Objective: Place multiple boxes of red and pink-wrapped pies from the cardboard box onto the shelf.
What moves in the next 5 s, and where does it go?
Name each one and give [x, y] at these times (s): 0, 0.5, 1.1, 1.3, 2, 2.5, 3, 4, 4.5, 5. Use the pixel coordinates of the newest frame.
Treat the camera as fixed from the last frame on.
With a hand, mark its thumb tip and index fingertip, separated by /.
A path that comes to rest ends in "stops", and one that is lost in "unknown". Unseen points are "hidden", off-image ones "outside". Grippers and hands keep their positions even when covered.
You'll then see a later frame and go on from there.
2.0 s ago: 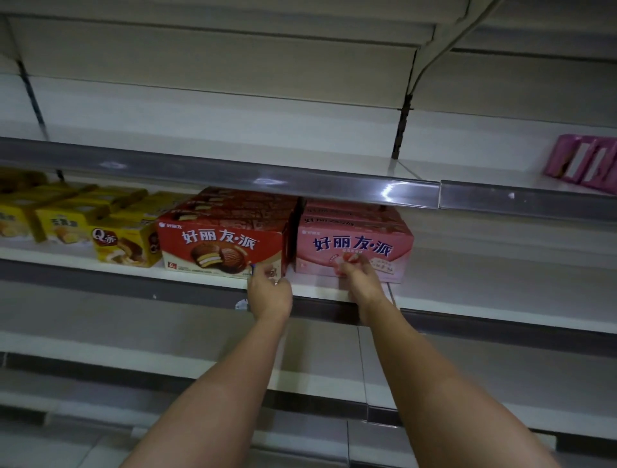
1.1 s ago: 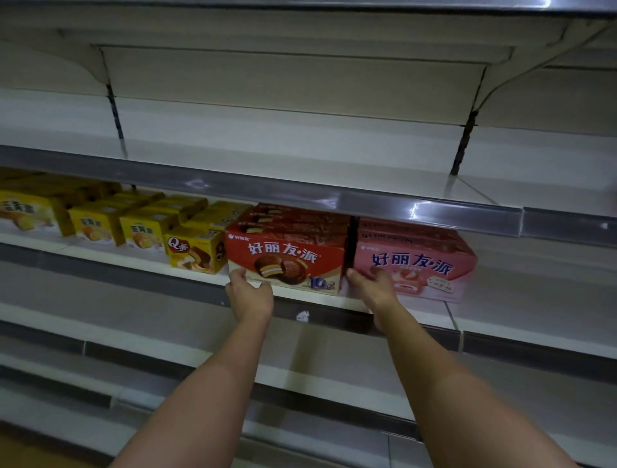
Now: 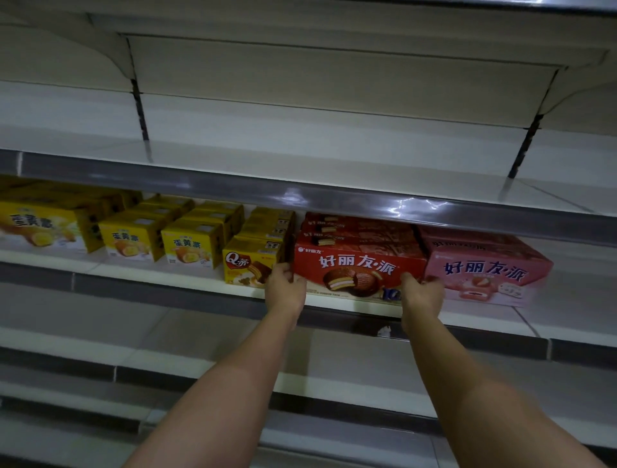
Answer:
row of large red pie boxes: [358, 266] [372, 266] stops
left hand: [302, 278]/[290, 264] [234, 263]/[220, 245] [242, 260]/[235, 240] [245, 263]/[242, 237] [233, 253]/[227, 243] [168, 249]/[168, 241] [197, 243]/[201, 241] [175, 247]/[180, 231] [104, 235]/[99, 228] [115, 227]/[124, 226]
right hand: [403, 273]/[416, 275] [276, 260]/[276, 251] [256, 232]/[270, 239] [267, 226]/[273, 238] [267, 235]/[280, 241] [257, 243]/[283, 243] [255, 232]/[271, 234] [189, 224]/[205, 228] [152, 229]/[157, 231] [123, 217]/[150, 221]

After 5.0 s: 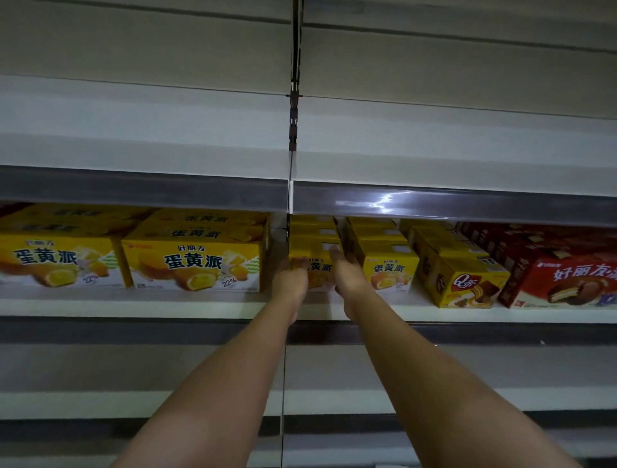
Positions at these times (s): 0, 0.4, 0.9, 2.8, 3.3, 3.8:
row of large yellow egg pie boxes: [196, 258] [196, 258] [196, 258] [227, 257] stops
left hand: [305, 259]/[305, 256] [301, 268]/[294, 258] [198, 269]/[188, 265] [172, 228]/[160, 221] [162, 235]/[145, 222] [122, 237]/[113, 230]
right hand: [333, 247]/[340, 247] [331, 247]/[342, 244] [289, 253]/[286, 246] [265, 229]/[256, 235] [257, 231]/[250, 232] [251, 223]/[262, 224]

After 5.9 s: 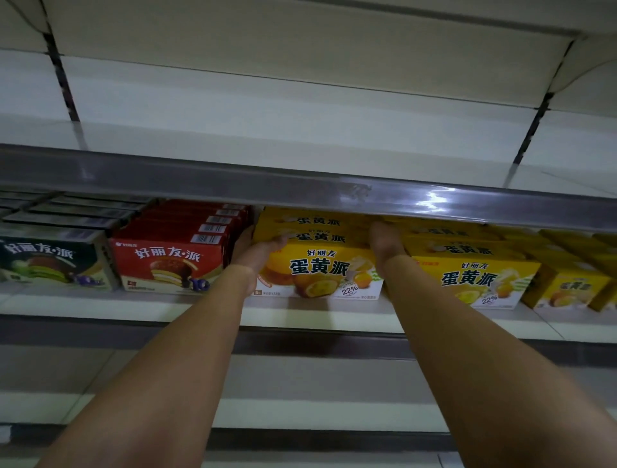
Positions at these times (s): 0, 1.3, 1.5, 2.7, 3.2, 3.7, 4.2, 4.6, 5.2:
row of large yellow egg pie boxes: [318, 261] [340, 255] stops
left hand: [288, 237]/[271, 225] [106, 243]/[100, 223] [123, 254]/[108, 225] [142, 243]/[140, 238] [43, 254]/[50, 248] outside outside outside outside
right hand: [374, 229]/[362, 227] [200, 221]/[225, 231] [204, 225]/[238, 242] [203, 227]/[226, 226] [142, 231]/[139, 229] [63, 262]/[108, 256] [43, 264]/[82, 255] [29, 265]/[64, 255] outside

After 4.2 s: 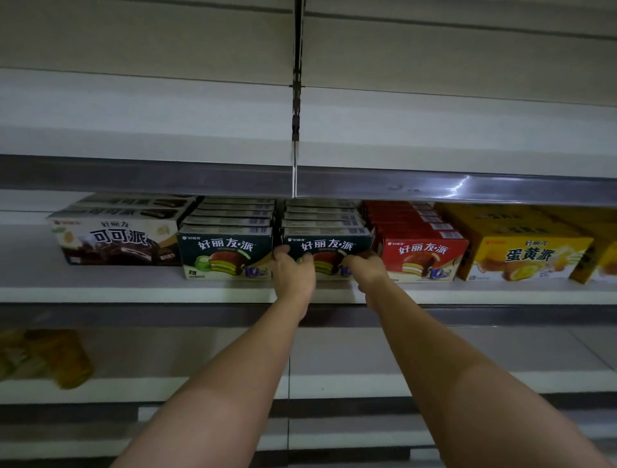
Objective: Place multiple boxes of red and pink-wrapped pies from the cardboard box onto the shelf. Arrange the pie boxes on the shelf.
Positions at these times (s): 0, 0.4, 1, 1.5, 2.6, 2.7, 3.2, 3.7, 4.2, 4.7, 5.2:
white and brown cocoa pie boxes: [118, 236] [118, 236] [118, 236] [118, 236] [118, 236] [120, 237] [133, 236] [126, 238] [95, 232] [65, 235] hidden
left hand: [306, 252]/[288, 244] [292, 254]/[282, 247] [225, 261]/[220, 256] [191, 242]/[192, 252] [104, 244]/[107, 247] [88, 242]/[92, 244] [84, 236]/[91, 242] [88, 230]/[92, 240] [61, 232]/[77, 242] [133, 258]/[155, 280] [405, 438]/[405, 467]
right hand: [345, 262]/[352, 254] [343, 263]/[347, 255] [281, 270]/[278, 271] [239, 250]/[257, 259] [165, 257]/[163, 259] [149, 254]/[146, 257] [148, 245]/[166, 252] [143, 245]/[167, 253] [131, 247]/[154, 246] [219, 298]/[252, 298] outside

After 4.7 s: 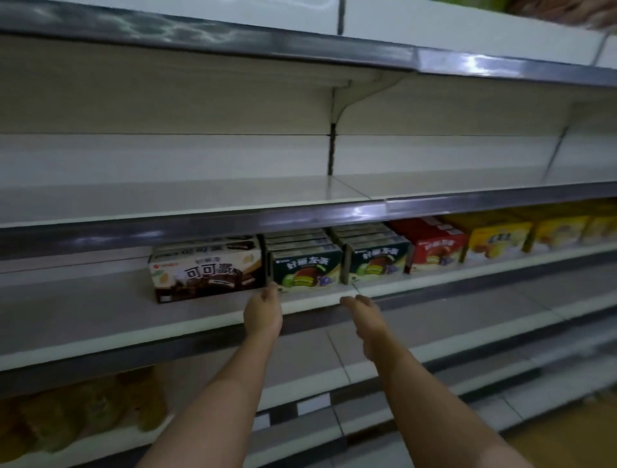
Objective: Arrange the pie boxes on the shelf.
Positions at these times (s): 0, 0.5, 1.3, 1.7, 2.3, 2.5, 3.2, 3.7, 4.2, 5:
left hand: [270, 281]/[279, 297] [493, 353]/[496, 372] outside outside outside outside outside outside outside outside
right hand: [342, 299]/[352, 297] [587, 405]/[599, 409] outside outside outside outside outside outside outside outside

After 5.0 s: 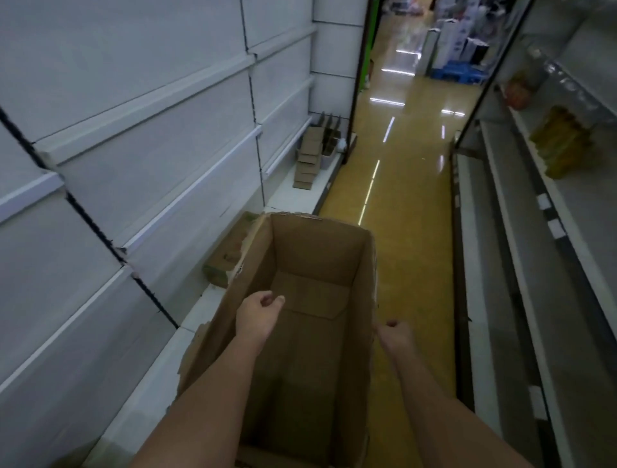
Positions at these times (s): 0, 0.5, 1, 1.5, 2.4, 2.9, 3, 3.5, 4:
large open cardboard box: [294, 343] [294, 343] [296, 342] [335, 324] [448, 266] [440, 208] [439, 201] [446, 164] [442, 140]
left hand: [281, 296]/[270, 289] [232, 299]/[210, 285] [234, 319]/[234, 313] [288, 290]/[286, 280] [407, 244]/[400, 237] [409, 190]/[403, 185] [408, 182]/[404, 179] [421, 147]/[417, 144] [420, 127]/[416, 124]
right hand: [370, 325]/[384, 325] [361, 352]/[385, 360] [358, 355]/[365, 358] [411, 337]/[410, 340] [521, 265]/[518, 268] [494, 206]/[493, 209] [491, 198]/[489, 201] [489, 158]/[487, 162] [479, 133]/[477, 137]

